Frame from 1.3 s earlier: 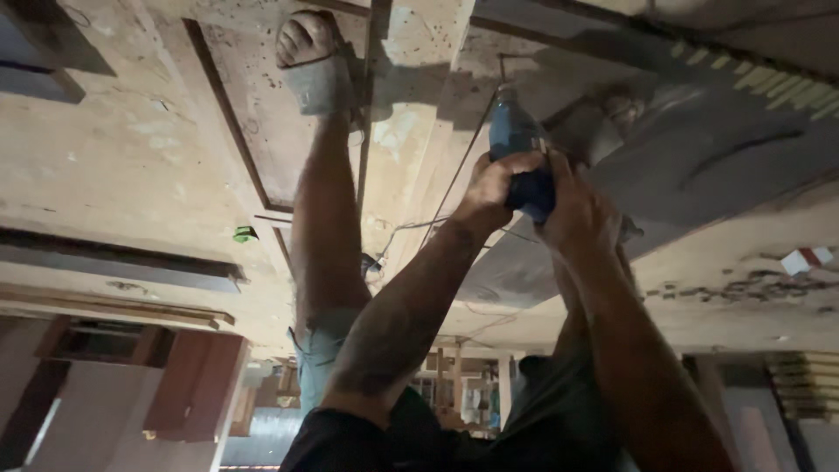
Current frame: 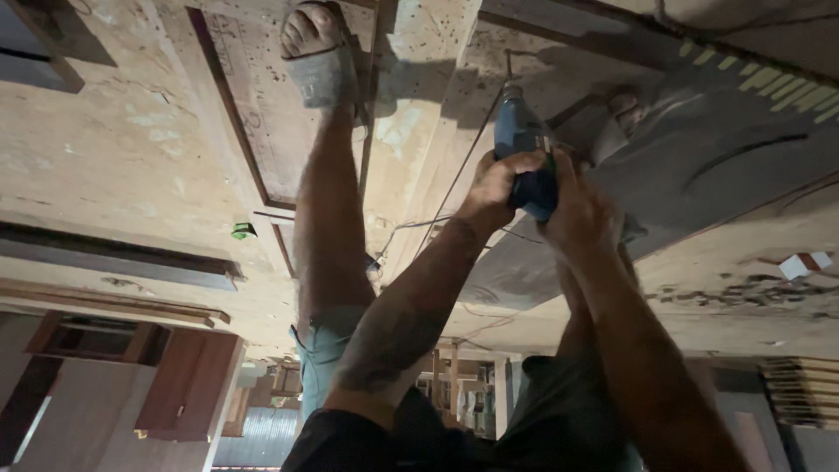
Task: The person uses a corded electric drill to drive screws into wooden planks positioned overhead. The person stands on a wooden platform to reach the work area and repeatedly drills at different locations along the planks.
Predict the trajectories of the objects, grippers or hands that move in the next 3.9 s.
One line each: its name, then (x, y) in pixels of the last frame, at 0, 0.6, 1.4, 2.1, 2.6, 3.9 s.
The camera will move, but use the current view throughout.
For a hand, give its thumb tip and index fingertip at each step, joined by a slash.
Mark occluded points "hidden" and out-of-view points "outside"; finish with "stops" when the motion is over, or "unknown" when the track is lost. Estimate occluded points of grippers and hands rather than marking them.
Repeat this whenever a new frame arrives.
blue corded electric drill: (523, 155) (512, 179) (534, 296) (571, 214) (567, 151) (572, 145)
left hand: (534, 153)/(542, 152) (526, 182)/(534, 177) (532, 198)/(529, 220) (568, 129)/(560, 117) (602, 149)/(537, 98) (607, 142)/(541, 90)
right hand: (542, 214)/(559, 146) (539, 231)/(554, 170) (566, 364)/(591, 314) (588, 285)/(625, 219) (601, 210)/(608, 161) (586, 202)/(614, 163)

